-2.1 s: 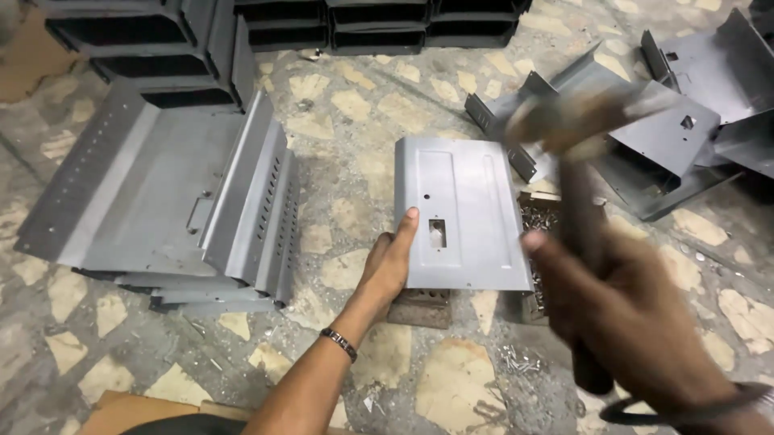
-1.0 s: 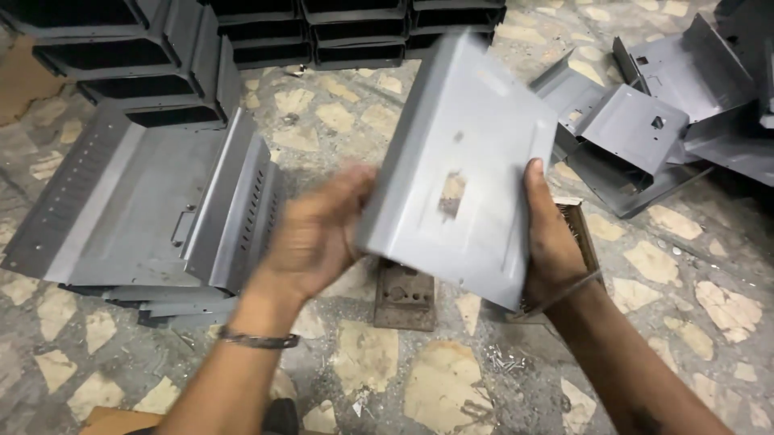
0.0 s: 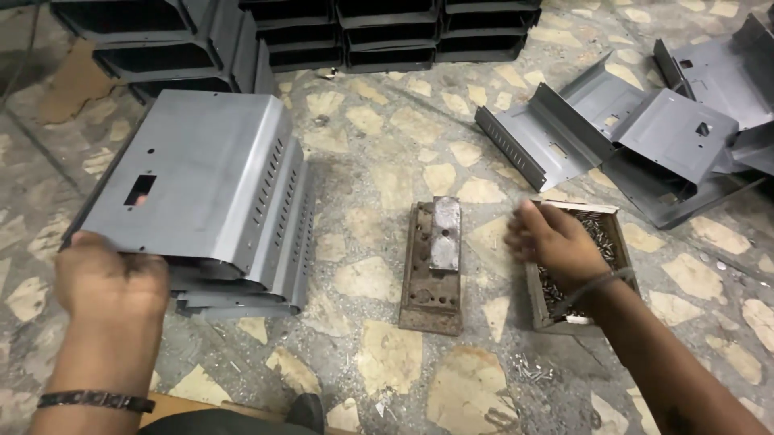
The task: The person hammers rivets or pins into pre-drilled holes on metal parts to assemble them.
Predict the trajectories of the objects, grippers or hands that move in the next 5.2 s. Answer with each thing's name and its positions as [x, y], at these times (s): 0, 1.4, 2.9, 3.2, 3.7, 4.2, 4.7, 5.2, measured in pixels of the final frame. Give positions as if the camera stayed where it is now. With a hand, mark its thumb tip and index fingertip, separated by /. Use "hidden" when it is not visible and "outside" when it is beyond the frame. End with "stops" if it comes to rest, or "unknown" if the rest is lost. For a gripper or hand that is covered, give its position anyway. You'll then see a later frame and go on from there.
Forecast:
gray metal cover with rectangular cutout: [541, 138] [541, 138] [541, 138] [553, 147] [518, 81] [450, 184] [459, 253] [458, 255]
left hand: [79, 236]/[90, 221] [464, 261]/[459, 233] [432, 280]/[433, 245] [436, 318]/[432, 277] [431, 298]/[411, 254] [421, 226]/[402, 209] [428, 255]/[404, 256] [427, 258]/[405, 261]
right hand: [523, 206]/[509, 219] [484, 233]/[485, 224] [558, 212]/[567, 213] [555, 198]/[571, 184] [572, 121]/[566, 112] [548, 232]/[500, 216] [496, 251]/[518, 269] [495, 252]/[516, 273]

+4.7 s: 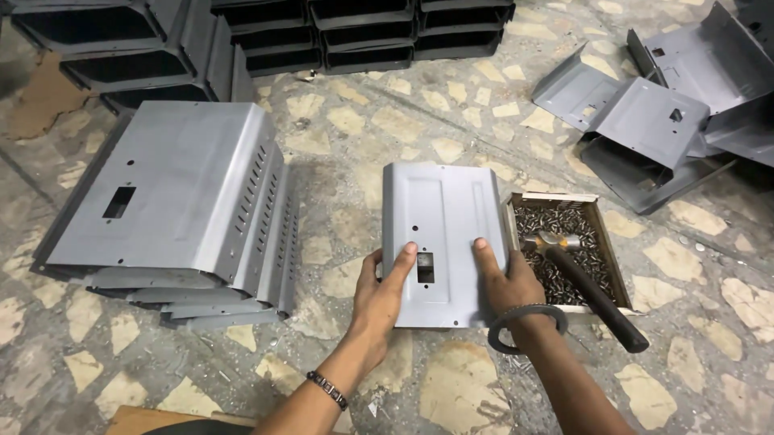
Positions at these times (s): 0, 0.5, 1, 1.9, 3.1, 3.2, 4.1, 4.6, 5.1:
hammer with dark handle: [579, 279] [579, 279] [581, 274] [629, 122] [571, 230] [568, 245] [586, 274] stops
gray metal cover with rectangular cutout: [443, 244] [442, 246] [457, 246] [454, 243] [454, 247] [455, 245] [404, 171] [365, 166] [395, 180]
left hand: [413, 248]/[391, 251] [412, 251]/[392, 256] [405, 241]/[395, 255] [400, 239]/[396, 255] [421, 247]/[403, 263] [424, 248]/[406, 264] [350, 203]/[386, 218] [315, 195]/[350, 226] [343, 199]/[378, 216]
right hand: [480, 241]/[504, 258] [479, 242]/[502, 262] [564, 268]/[584, 262] [545, 222]/[543, 229] [569, 245]/[591, 261] [581, 262]/[596, 274] [491, 228]/[493, 220] [440, 244]/[434, 237] [461, 239]/[459, 223]

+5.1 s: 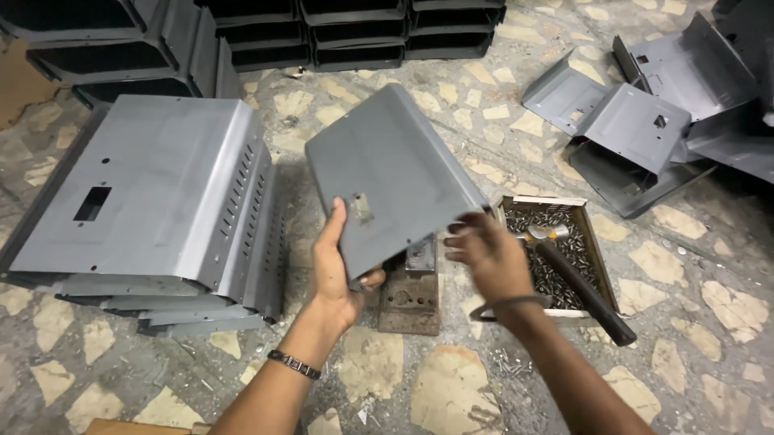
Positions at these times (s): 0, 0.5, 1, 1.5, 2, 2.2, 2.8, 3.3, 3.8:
hammer with dark handle: [572, 274] [572, 274] [572, 274] [572, 274] [582, 274] [569, 264] [489, 257] [572, 200] [689, 186]
gray metal cover with rectangular cutout: [389, 181] [435, 214] [436, 216] [436, 219] [443, 218] [444, 219] [441, 218] [443, 216] [449, 220]
left hand: [336, 200]/[371, 217] [402, 228]/[398, 239] [401, 229]/[396, 232] [402, 230]/[395, 233] stops
right hand: [454, 241]/[452, 225] [478, 228]/[485, 247] [480, 230]/[491, 252] [480, 230]/[490, 256] [518, 240]/[535, 247] [567, 272]/[581, 270] [475, 283]/[494, 292] [515, 247]/[522, 254] [523, 268]/[527, 266]

